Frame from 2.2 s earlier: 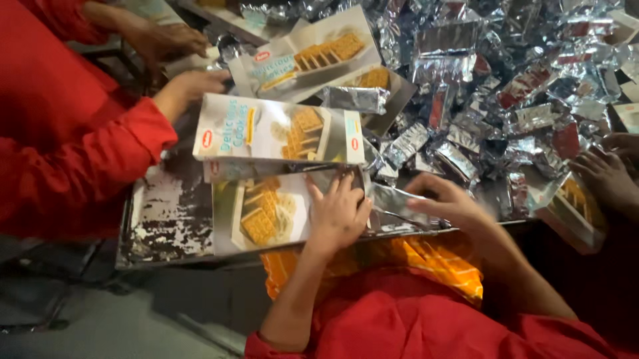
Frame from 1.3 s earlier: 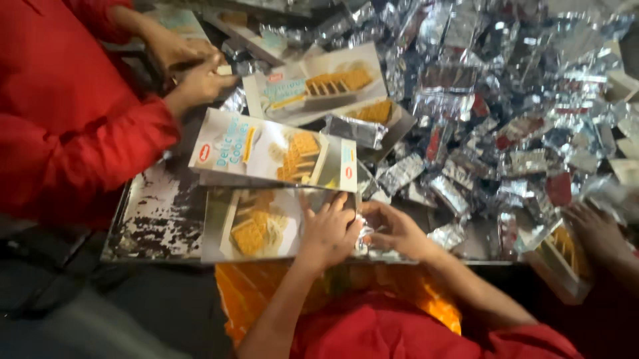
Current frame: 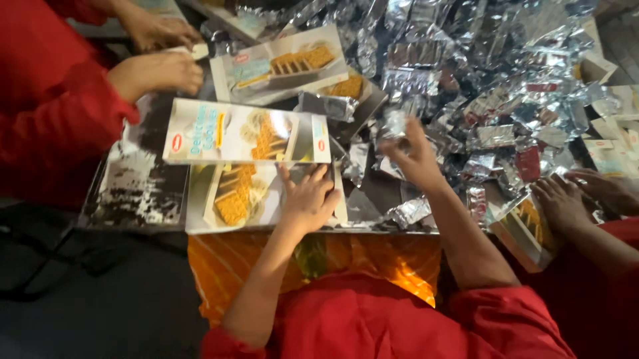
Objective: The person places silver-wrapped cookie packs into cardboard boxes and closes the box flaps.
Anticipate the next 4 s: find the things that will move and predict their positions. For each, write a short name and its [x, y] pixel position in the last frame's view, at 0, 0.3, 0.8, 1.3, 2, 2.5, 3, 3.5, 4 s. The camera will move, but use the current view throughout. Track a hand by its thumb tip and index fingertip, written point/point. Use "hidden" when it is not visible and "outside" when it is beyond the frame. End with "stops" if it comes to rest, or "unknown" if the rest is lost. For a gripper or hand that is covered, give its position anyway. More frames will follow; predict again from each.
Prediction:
silver-wrapped cookie pack: [393, 128] [355, 181] [347, 191] hidden hidden hidden hidden hidden hidden
silver-wrapped cookie pack: [421, 165] [421, 165] [421, 165] [421, 165] [403, 166] [354, 194] [340, 176] hidden hidden
left hand: [338, 192]/[331, 189] [337, 189]/[332, 190] [336, 192]/[331, 193] [337, 193]/[331, 190] [339, 192]/[332, 192] [339, 196]/[333, 198] [340, 191]/[334, 196] [340, 192]/[336, 193] [349, 189]/[350, 159]
right hand: [382, 156]/[389, 129] [360, 191]/[358, 181] [356, 201]/[366, 185] [343, 181]/[325, 184] [406, 179]/[421, 149] [356, 187]/[369, 179] [339, 192]/[344, 172] [360, 172]/[332, 181] [302, 182]/[295, 133]

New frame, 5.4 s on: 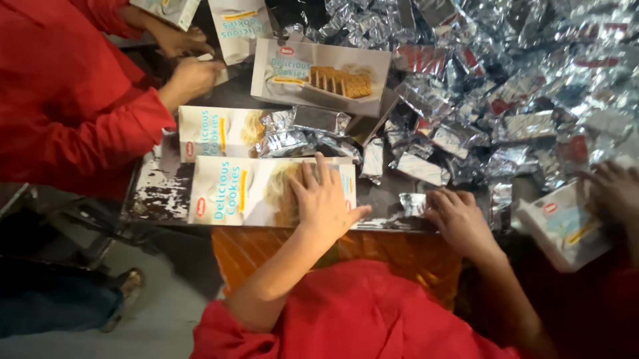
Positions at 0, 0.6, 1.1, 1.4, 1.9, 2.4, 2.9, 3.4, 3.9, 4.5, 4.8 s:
Delicious Cookies cardboard box: [273, 191] [276, 185] [272, 181] [271, 177] [273, 179] [275, 183] [275, 176] [280, 178] [275, 185] [278, 179] [279, 182]
silver-wrapped cookie pack: [419, 204] [380, 190] [352, 178] hidden hidden hidden hidden hidden hidden hidden hidden
silver-wrapped cookie pack: hidden hidden hidden hidden [441, 134] [352, 177] hidden hidden hidden hidden hidden
silver-wrapped cookie pack: hidden hidden hidden hidden hidden hidden hidden [446, 94] [355, 186] hidden hidden
left hand: [367, 209]/[328, 164] [347, 185]/[342, 188] [348, 180]/[339, 180] [347, 181]/[339, 182] [346, 184]/[337, 184] [349, 184]/[339, 184] stops
right hand: [429, 214]/[431, 194] [389, 181]/[394, 181] [362, 205]/[363, 186] [350, 208]/[344, 191] [430, 156]/[456, 129] [353, 213]/[361, 175] [339, 204]/[341, 177] [439, 109]/[452, 86] [368, 183]/[376, 181] [342, 204]/[345, 176] [416, 106]/[433, 79]

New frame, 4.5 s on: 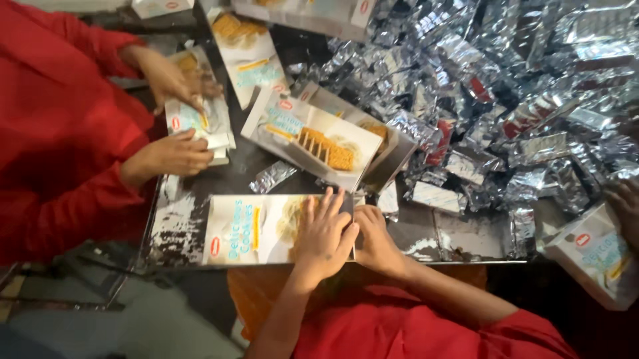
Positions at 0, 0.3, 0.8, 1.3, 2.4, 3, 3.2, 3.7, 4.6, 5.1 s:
Delicious Cookies cardboard box: [280, 229] [281, 231] [282, 226] [282, 227] [284, 226] [283, 226] [283, 225] [300, 226] stops
Delicious Cookies cardboard box: [361, 130] [361, 130] [361, 130] [361, 130] [361, 130] [361, 130] [361, 130] [362, 136] [424, 191] [287, 165]
silver-wrapped cookie pack: [414, 128] [409, 127] [392, 230] [357, 214] hidden hidden hidden hidden hidden hidden
silver-wrapped cookie pack: [436, 196] [436, 196] [436, 196] [436, 196] [375, 209] hidden hidden hidden hidden hidden
left hand: [357, 226]/[347, 223] [355, 226]/[346, 224] [356, 223]/[350, 220] [356, 220]/[348, 218] [357, 219]/[349, 218] [361, 219]/[353, 214] [361, 219]/[352, 213] [365, 204]/[351, 187] [350, 185]/[359, 172] [279, 201]/[287, 168]
right hand: [348, 244]/[348, 215] [412, 136]/[424, 109] [417, 227]/[419, 209] [372, 234]/[373, 210] [365, 226]/[377, 202] [354, 230]/[352, 209] [353, 229]/[352, 212] [405, 145]/[415, 123] [472, 270]/[511, 258] [429, 217]/[433, 199]

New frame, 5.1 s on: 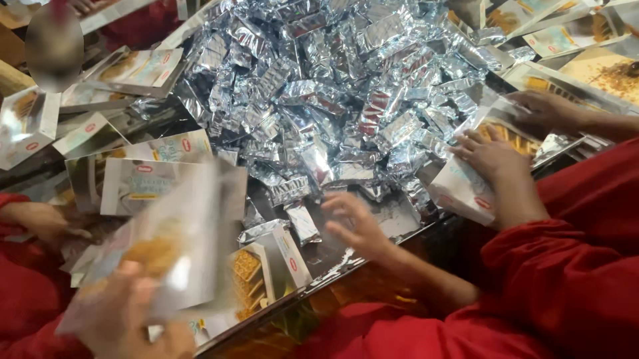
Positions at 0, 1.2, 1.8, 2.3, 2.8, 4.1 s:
Delicious Cookies cardboard box: [150, 254] [241, 274] [231, 272] [219, 265] [197, 292] [188, 312]
silver-wrapped cookie pack: hidden [360, 186] [347, 219] [292, 251] hidden hidden
left hand: [165, 286]/[153, 256] [301, 271]/[259, 256] [271, 265]/[253, 260] [263, 257]/[261, 255] [271, 263]/[268, 259] [272, 260]/[271, 259]
right hand: [329, 226]/[325, 209] [369, 199]/[369, 175] [360, 230]/[353, 209] [296, 290]/[290, 253] [293, 299]/[276, 255] [292, 258]/[306, 229]

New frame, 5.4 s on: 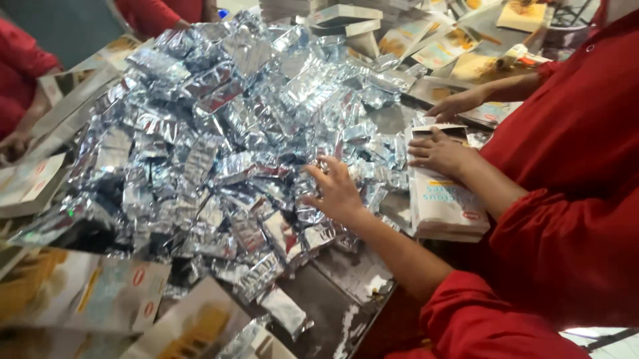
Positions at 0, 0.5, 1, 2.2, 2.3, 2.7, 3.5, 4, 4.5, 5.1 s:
silver-wrapped cookie pack: hidden hidden hidden [331, 232] [319, 277] outside hidden hidden hidden hidden
silver-wrapped cookie pack: hidden hidden hidden hidden hidden [271, 291] [265, 274] [273, 353] hidden hidden
right hand: [301, 201]/[306, 166] [344, 351]/[314, 346] outside [336, 233]/[347, 214] [330, 276]/[341, 243] outside/[282, 336] [288, 285]/[271, 265] [275, 348]/[276, 328] outside/[262, 353] [314, 292]/[281, 248]

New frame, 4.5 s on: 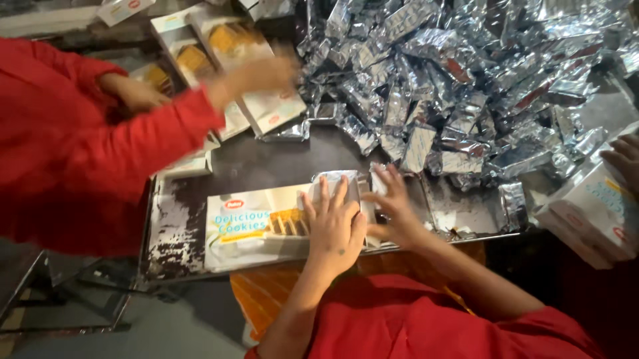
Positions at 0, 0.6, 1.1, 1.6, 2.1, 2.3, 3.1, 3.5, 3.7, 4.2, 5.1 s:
Delicious Cookies cardboard box: [280, 222] [285, 219] [283, 223] [292, 222] [351, 237] [351, 237] [351, 237] [351, 237] hidden hidden hidden
Delicious Cookies cardboard box: [250, 72] [250, 72] [250, 72] [235, 120] hidden [257, 277] [265, 252] [281, 253] [283, 258] [284, 245] [270, 257]
left hand: [364, 215]/[358, 209] [366, 217]/[355, 215] [330, 219]/[293, 183] [337, 219]/[294, 184] [319, 211]/[239, 159] [307, 222]/[313, 204] [329, 233]/[312, 200] [357, 222]/[330, 195] [371, 226]/[330, 189] [374, 216]/[344, 196] [359, 205]/[342, 183]
right hand: [359, 232]/[358, 199] [417, 194]/[420, 138] [345, 143]/[342, 106] [284, 163]/[245, 155] [391, 194]/[367, 178] [414, 148]/[422, 97] [366, 179]/[371, 159] [355, 185]/[361, 174] [353, 188]/[358, 169] [349, 174]/[354, 168] [355, 180]/[343, 175]

